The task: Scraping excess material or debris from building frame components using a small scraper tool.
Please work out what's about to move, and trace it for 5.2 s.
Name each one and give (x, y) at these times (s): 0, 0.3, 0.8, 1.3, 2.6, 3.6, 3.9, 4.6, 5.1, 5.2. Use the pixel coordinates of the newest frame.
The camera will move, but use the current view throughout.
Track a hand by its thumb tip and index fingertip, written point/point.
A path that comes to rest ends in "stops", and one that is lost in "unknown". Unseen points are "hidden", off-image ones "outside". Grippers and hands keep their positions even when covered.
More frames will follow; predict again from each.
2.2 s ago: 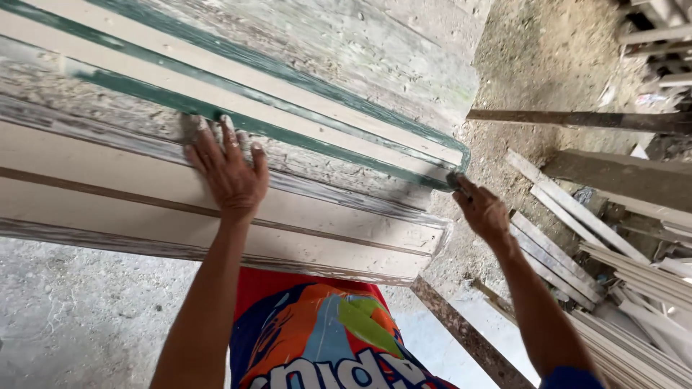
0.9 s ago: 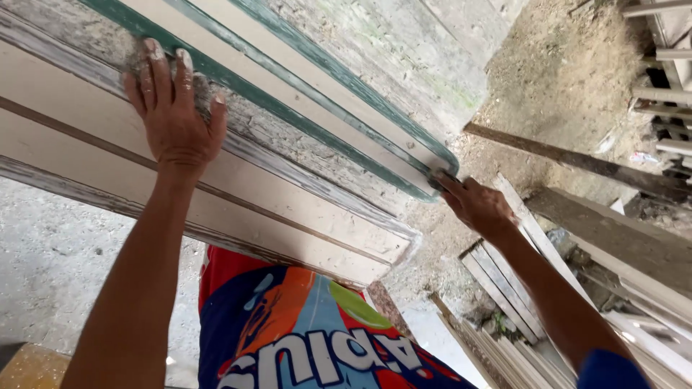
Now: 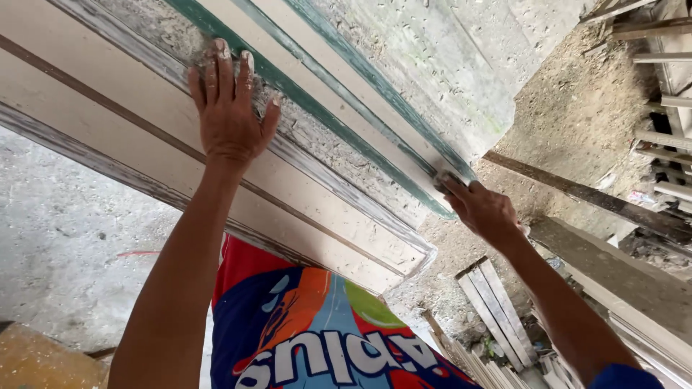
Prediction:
small hand scraper: (444, 182) (422, 159) (411, 141) (427, 140) (338, 65) (301, 27) (314, 48) (321, 30) outside outside
left hand: (275, 94)/(241, 50) (275, 92)/(242, 50) (277, 92)/(245, 53) (286, 90)/(252, 49) (300, 100)/(272, 55) (307, 107)/(283, 64) (318, 124)/(292, 78) outside outside outside
right hand: (448, 201)/(441, 179) (425, 177)/(421, 156) (414, 160)/(406, 137) (432, 159)/(427, 135) (342, 80)/(339, 58) (309, 50)/(307, 28) (318, 73)/(319, 45) (323, 58)/(323, 38) outside outside

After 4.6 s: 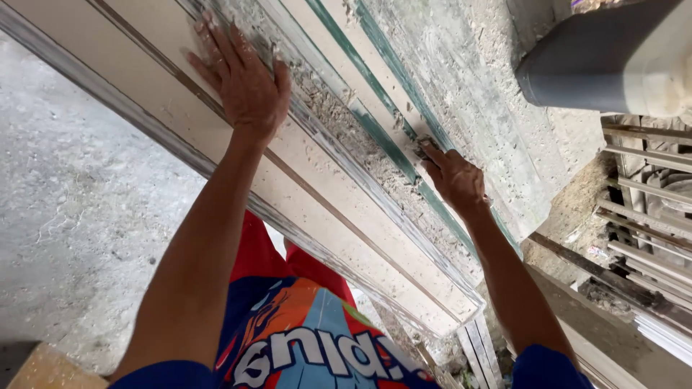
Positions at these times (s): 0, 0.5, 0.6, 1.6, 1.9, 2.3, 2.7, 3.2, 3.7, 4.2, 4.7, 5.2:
small hand scraper: (426, 148) (380, 105) (376, 106) (374, 106) (384, 111) (412, 152) (427, 156) (422, 227) (397, 245) (356, 175) (372, 111) outside
left hand: (276, 61)/(230, 28) (272, 56)/(229, 24) (274, 57)/(227, 22) (279, 60)/(236, 23) (284, 64)/(239, 27) (282, 61)/(240, 23) (288, 63)/(247, 22) (377, 92)/(355, 37) (423, 152)/(410, 110) outside (360, 56)/(339, 46) outside
right hand: (427, 167)/(426, 153) (379, 122)/(380, 107) (382, 127)/(379, 107) (384, 130)/(381, 112) (385, 121)/(384, 111) (413, 167)/(413, 151) (420, 168)/(427, 148) (413, 237)/(425, 218) (386, 252)/(401, 234) (348, 186)/(361, 165) (355, 114)/(368, 96) outside

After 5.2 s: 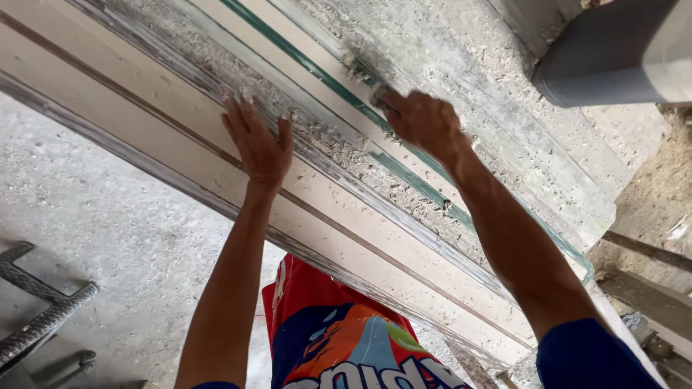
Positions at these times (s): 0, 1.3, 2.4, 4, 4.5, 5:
small hand scraper: (383, 98) (495, 151) (471, 128) (344, 158) (467, 202) (459, 181)
left hand: (284, 116)/(246, 95) (275, 110)/(242, 86) (275, 116)/(239, 93) (166, 247)/(169, 263) (142, 240)/(134, 247) (237, 147)/(206, 127)
right hand: (387, 108)/(381, 94) (489, 159)/(490, 152) (476, 142)/(482, 141) (350, 178)/(339, 144) (466, 219)/(469, 200) (465, 197)/(460, 182)

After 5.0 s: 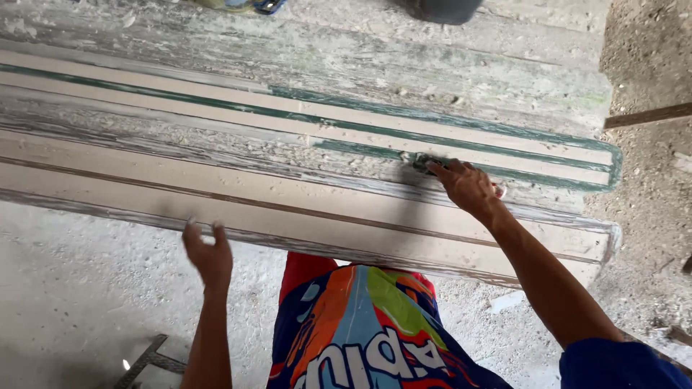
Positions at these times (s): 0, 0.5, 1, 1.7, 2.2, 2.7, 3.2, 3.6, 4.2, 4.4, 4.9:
small hand scraper: (428, 163) (415, 137) (447, 130) (453, 140) (436, 140) (402, 134) (419, 133) (411, 130) (384, 127) (393, 130) (413, 134)
left hand: (219, 222)/(193, 217) (269, 148)/(233, 156) (270, 154)/(236, 171) (283, 154)/(247, 166) (290, 154)/(255, 165) (294, 154)/(260, 164) (294, 151)/(261, 161) (296, 149)/(262, 159) stops
right hand: (440, 176)/(430, 164) (422, 149)/(412, 138) (455, 138)/(441, 128) (464, 154)/(452, 142) (452, 156)/(440, 143) (416, 148)/(407, 135) (431, 146)/(419, 133) (416, 142)/(404, 127) (400, 136)/(388, 126) (406, 140)/(395, 127) (416, 143)/(403, 130)

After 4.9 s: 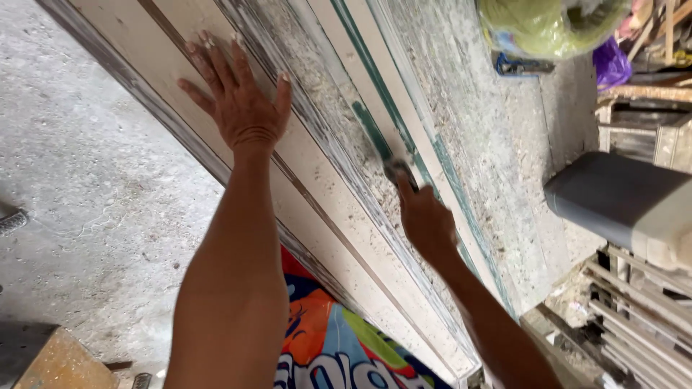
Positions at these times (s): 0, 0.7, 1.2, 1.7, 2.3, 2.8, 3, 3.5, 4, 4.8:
small hand scraper: (400, 174) (362, 98) (353, 75) (359, 91) (396, 176) (464, 181) (460, 165) (449, 136) (448, 119) (433, 100)
left hand: (284, 76)/(230, 36) (286, 78)/(235, 41) (288, 77)/(237, 42) (291, 76)/(240, 41) (286, 74)/(233, 45) (271, 90)/(258, 80) (278, 90)/(267, 94) (280, 87)/(277, 87) (295, 85)/(264, 56) (328, 107)/(308, 59)
right hand: (395, 185)/(394, 161) (365, 125)/(366, 101) (363, 114)/(365, 92) (362, 109)/(380, 116) (398, 192)/(403, 176) (463, 194)/(470, 175) (457, 178)/(461, 159) (451, 153)/(452, 136) (452, 138)/(452, 119) (440, 127)/(440, 103)

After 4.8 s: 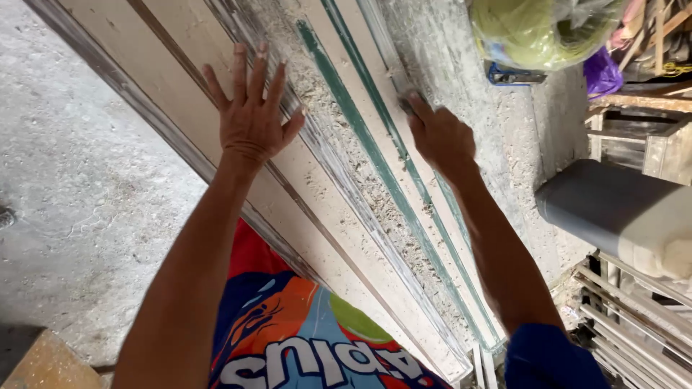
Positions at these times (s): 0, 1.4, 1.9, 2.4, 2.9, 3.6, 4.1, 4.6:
small hand scraper: (410, 103) (439, 143) (426, 108) (417, 118) (412, 117) (392, 83) (392, 75) (390, 53)
left hand: (305, 108)/(285, 62) (322, 107)/(319, 55) (321, 103)/(318, 53) (324, 106)/(321, 53) (323, 108)/(321, 58) (326, 111)/(323, 64) (326, 108)/(322, 62) (328, 107)/(325, 58)
right hand: (417, 129)/(417, 105) (434, 140)/(429, 128) (428, 117)/(424, 101) (416, 132)/(417, 108) (407, 126)/(406, 102) (394, 106)/(399, 82) (390, 98)/(394, 74) (387, 65)/(385, 45)

